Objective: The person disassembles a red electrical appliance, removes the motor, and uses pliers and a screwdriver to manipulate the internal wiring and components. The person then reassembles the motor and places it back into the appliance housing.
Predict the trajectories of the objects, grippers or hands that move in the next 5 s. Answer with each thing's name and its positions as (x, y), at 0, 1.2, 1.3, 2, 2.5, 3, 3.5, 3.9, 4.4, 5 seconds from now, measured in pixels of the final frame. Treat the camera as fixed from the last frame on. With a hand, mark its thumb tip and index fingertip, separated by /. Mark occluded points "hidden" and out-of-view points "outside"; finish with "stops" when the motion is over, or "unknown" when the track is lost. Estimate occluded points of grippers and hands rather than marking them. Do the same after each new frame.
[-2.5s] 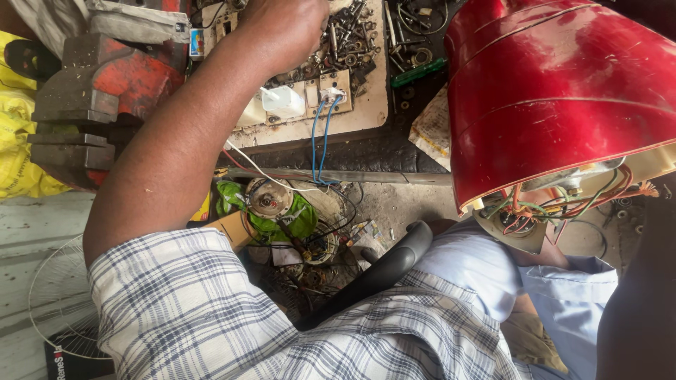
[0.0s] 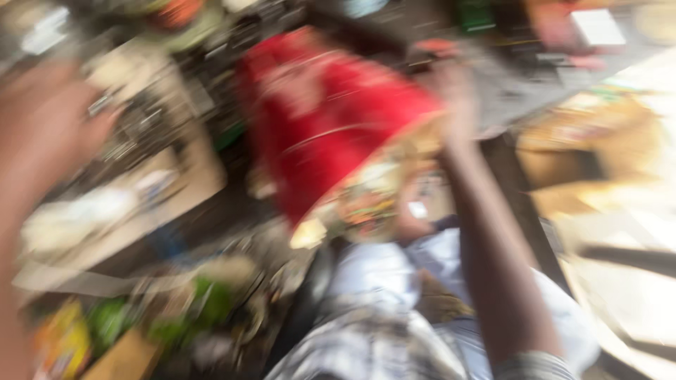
red appliance housing with cream interior: (333, 127) (346, 164) (345, 171) (358, 201) (332, 214) (317, 217) (318, 202) (327, 207) (337, 225) (353, 180)
metal motor stator with wires and switch: (364, 201) (363, 186) (362, 192) (360, 202) (357, 206) (348, 213) (345, 201) (355, 203) (356, 214) (366, 184)
left hand: (117, 116)/(93, 112) (362, 146)/(379, 83) (360, 143)/(374, 80) (340, 105)/(352, 67) (280, 130)/(285, 84) (298, 194)/(244, 126) (308, 191)/(248, 127) (308, 194)/(242, 136) (306, 207)/(241, 137) (299, 206)/(248, 135)
right hand: (436, 85)/(436, 61) (409, 136)/(417, 100) (416, 133)/(418, 102) (429, 251)/(435, 236) (496, 313)/(499, 297) (525, 347)/(529, 331) (504, 332)/(505, 314) (465, 305)/(468, 286) (418, 278)/(417, 259) (419, 230)/(424, 207)

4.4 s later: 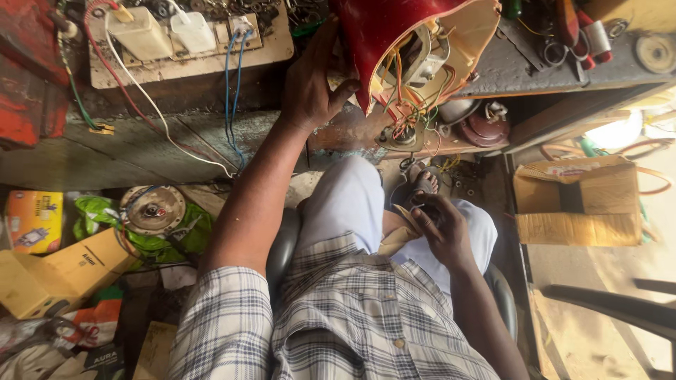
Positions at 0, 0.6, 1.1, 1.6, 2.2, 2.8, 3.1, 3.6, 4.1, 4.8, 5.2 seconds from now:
red appliance housing with cream interior: (414, 47) (429, 32) (435, 38) (425, 14) outside outside outside outside outside outside outside
metal motor stator with wires and switch: (419, 65) (427, 59) (428, 60) (424, 72) (428, 24) outside outside outside outside outside outside
red screwdriver with silver end cap: hidden hidden hidden hidden hidden hidden hidden (483, 17) (455, 86) outside outside
left hand: (366, 81)/(334, 8) (357, 82)/(333, 18) (365, 80)/(339, 6) (337, 60)/(341, 1) outside outside outside outside outside outside outside
right hand: (418, 212)/(420, 199) (433, 163)/(441, 147) (470, 110)/(485, 88) (479, 82)/(482, 69) (477, 84)/(466, 70) (521, 56)/(517, 55) outside outside (453, 85)/(455, 75) outside outside

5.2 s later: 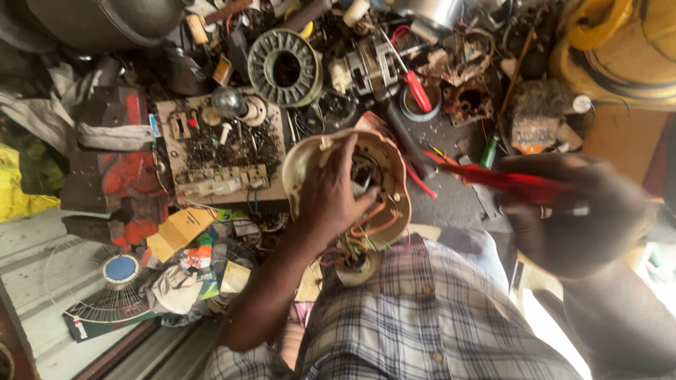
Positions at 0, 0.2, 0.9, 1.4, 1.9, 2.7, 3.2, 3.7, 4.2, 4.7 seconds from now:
metal motor stator with wires and switch: (359, 185) (357, 189) (360, 195) (350, 207) stops
red screwdriver with silver end cap: (512, 185) (407, 170) (363, 169) (347, 166) (374, 148) (395, 156) (408, 158) (410, 161) (408, 160) (404, 159)
hammer with black handle: (407, 140) (407, 140) (407, 140) (407, 140) (409, 123) (488, 206) (548, 222) (496, 225) (540, 231) (509, 215)
left hand: (379, 190)/(350, 131) (379, 188)/(341, 135) (377, 186)/(362, 152) (368, 157)/(360, 148) (379, 151)/(372, 147) (386, 163)/(379, 163) (387, 168)/(385, 165) (388, 168)/(385, 167) (390, 170)/(387, 164) (384, 169)/(381, 166)
right hand: (501, 200)/(544, 160) (412, 186)/(424, 145) (359, 174)/(353, 137) (450, 118)/(461, 99) (419, 147)/(428, 124) (500, 250)/(516, 195) (523, 260)/(533, 217) (512, 264)/(527, 221) (506, 263)/(524, 223) (509, 252)/(531, 203)

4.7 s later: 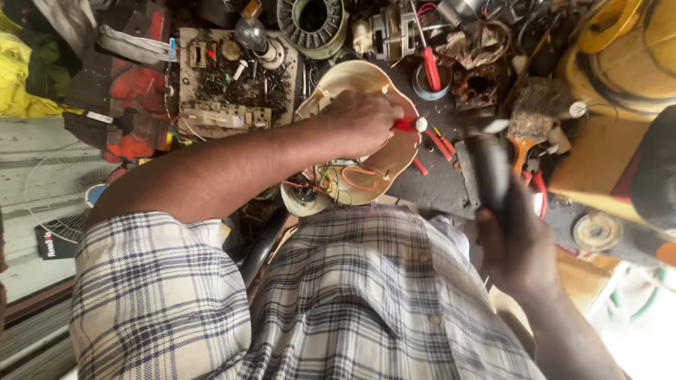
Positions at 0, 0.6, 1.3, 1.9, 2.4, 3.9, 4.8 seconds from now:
red appliance housing with cream interior: (357, 131) (357, 131) (357, 131) (357, 131) (357, 131) (322, 142) (319, 143)
metal motor stator with wires and switch: (340, 166) (340, 166) (340, 166) (340, 166) (340, 166) (310, 160) (307, 160)
red screwdriver with silver end cap: (405, 125) (406, 120) (376, 92) (343, 112) (324, 128) (292, 135) (329, 143)
hammer with black handle: (489, 169) (470, 162) (548, 165) (469, 167) (453, 151) (430, 145) (430, 145)
left hand: (384, 128)/(382, 127) (388, 125)/(388, 127) (374, 110)/(367, 102) (354, 125)/(349, 118) (339, 141)/(337, 127) (323, 147)/(328, 132) (329, 186)/(336, 145)
right hand: (482, 214)/(512, 172) (477, 210)/(505, 168) (529, 220)/(542, 185) (466, 196)/(485, 172) (444, 174)/(470, 147) (358, 175)/(369, 133) (372, 156)/(373, 141)

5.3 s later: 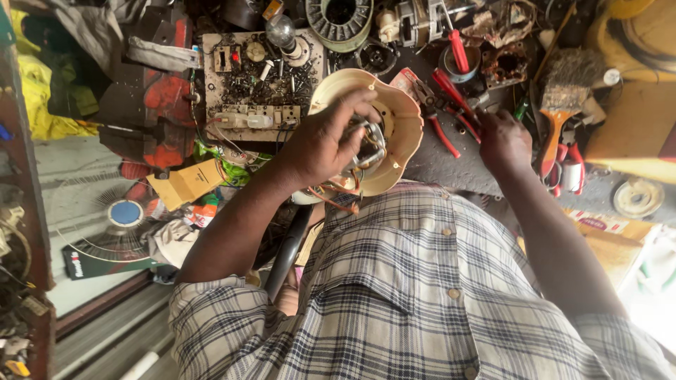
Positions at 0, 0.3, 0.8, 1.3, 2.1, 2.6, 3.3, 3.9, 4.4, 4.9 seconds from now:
red appliance housing with cream interior: (367, 131) (367, 131) (367, 131) (371, 128) (366, 129) (364, 134) (382, 162) (454, 142) (438, 124) (430, 117)
metal motor stator with wires and switch: (361, 146) (368, 138) (369, 140) (370, 146) (341, 163) (362, 155) (335, 272) (347, 200) (333, 153) (336, 156)
motor rotor with black fan: hidden hidden hidden hidden hidden (360, 135) (377, 152) (452, 124) (431, 114) (426, 128)
left hand: (363, 131)/(373, 91) (360, 121)/(371, 82) (372, 116)/(385, 78) (387, 111)/(404, 77) (342, 142)/(354, 108) (345, 174)/(358, 151) (353, 246)/(364, 250) (366, 201)/(384, 198) (333, 181)/(361, 172) (350, 169)/(356, 167)
right hand: (479, 127)/(476, 112) (480, 124)/(477, 109) (466, 136)/(483, 114) (422, 145)/(435, 112) (400, 119)/(407, 98) (405, 130)/(399, 100) (426, 166)/(427, 147) (494, 158)/(514, 145) (468, 137)/(485, 122) (460, 135)/(477, 128)

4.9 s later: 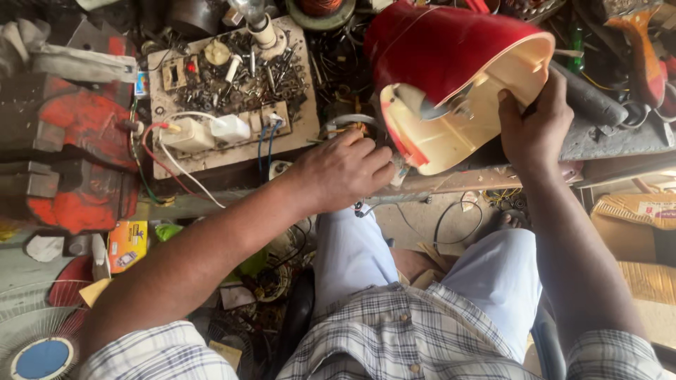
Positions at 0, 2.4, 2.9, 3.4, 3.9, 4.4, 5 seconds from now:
red appliance housing with cream interior: (459, 82) (466, 107) (472, 112) (480, 120) (449, 124) stops
metal motor stator with wires and switch: (352, 142) (370, 149) stops
motor rotor with black fan: (456, 103) (467, 105) (490, 111) (517, 228) (489, 252) (450, 254) (439, 249)
left hand: (374, 169)/(383, 163) (497, 74)/(490, 68) unknown
right hand: (508, 94)/(529, 75) (452, 109)/(462, 94) (492, 129)/(510, 104) (525, 251)/(536, 224) (494, 276)/(496, 244) (463, 282)/(467, 243) (455, 264)/(455, 244)

